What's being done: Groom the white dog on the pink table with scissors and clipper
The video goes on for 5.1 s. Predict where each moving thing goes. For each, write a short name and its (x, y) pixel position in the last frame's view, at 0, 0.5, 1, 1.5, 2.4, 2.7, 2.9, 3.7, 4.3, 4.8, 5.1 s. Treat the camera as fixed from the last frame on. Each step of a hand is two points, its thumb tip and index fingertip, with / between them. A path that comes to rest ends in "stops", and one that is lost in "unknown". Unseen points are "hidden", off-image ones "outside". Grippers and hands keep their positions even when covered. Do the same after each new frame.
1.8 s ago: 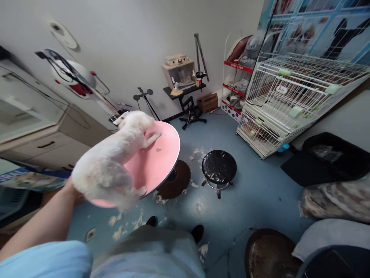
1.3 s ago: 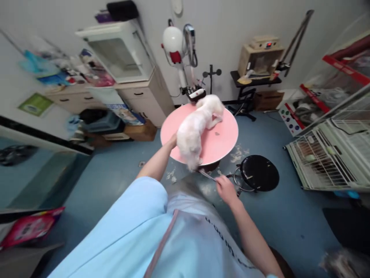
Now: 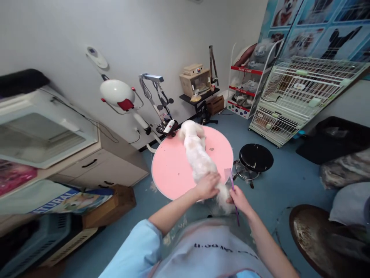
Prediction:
white dog: (199, 157) (196, 149) (193, 141) (189, 138) (191, 132) (192, 130) (192, 131) (193, 133) stops
purple grooming comb: (232, 188) (231, 182) (230, 189) (223, 163) (222, 151) (230, 154) (216, 168) (231, 183) (250, 162) (260, 193) (272, 208)
right hand: (226, 190)/(229, 192) (230, 181)/(231, 183) (226, 180)/(225, 181) (223, 163)/(224, 168) (223, 158)/(221, 161) (223, 164)/(221, 167) (221, 170)/(220, 173) (240, 180)/(236, 182) (245, 166)/(243, 168) (257, 194)/(255, 195) (273, 212)/(271, 215)

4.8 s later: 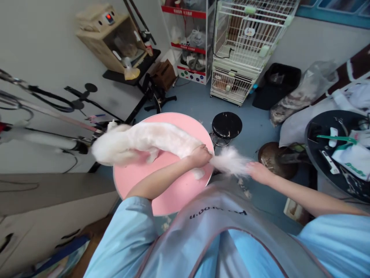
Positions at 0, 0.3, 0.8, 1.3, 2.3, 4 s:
white dog: (159, 141) (156, 140) (160, 140) (163, 140) (171, 139) (177, 143)
purple grooming comb: (247, 167) (257, 173) (240, 153) (229, 166) (243, 169) (253, 166)
left hand: (210, 163)/(208, 164) (208, 158)/(208, 159) (207, 157)/(207, 157) (205, 162)/(209, 160) (213, 155)/(210, 156) (242, 161)/(237, 158)
right hand: (246, 169)/(243, 171) (260, 177)/(258, 179) (240, 160)/(238, 162) (236, 169)/(235, 172) (238, 171)/(241, 174) (253, 169)/(258, 171)

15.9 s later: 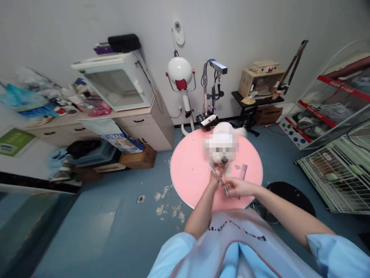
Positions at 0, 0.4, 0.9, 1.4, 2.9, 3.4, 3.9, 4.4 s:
metal grooming scissors: (223, 185) (228, 176) (224, 168) (225, 162) hidden hidden hidden hidden
right hand: (226, 196)/(225, 189) (227, 180)/(226, 179) (222, 171)/(222, 168) (220, 171)/(221, 166) (218, 170)/(217, 167) unknown

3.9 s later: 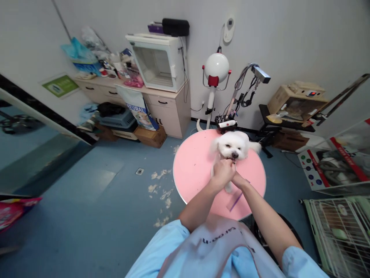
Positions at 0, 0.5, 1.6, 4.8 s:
purple grooming comb: (235, 199) (235, 199) (235, 199) (283, 177)
right hand: (222, 174)/(222, 167) (224, 171)/(223, 163) (231, 201)/(236, 206) (275, 188)/(270, 189)

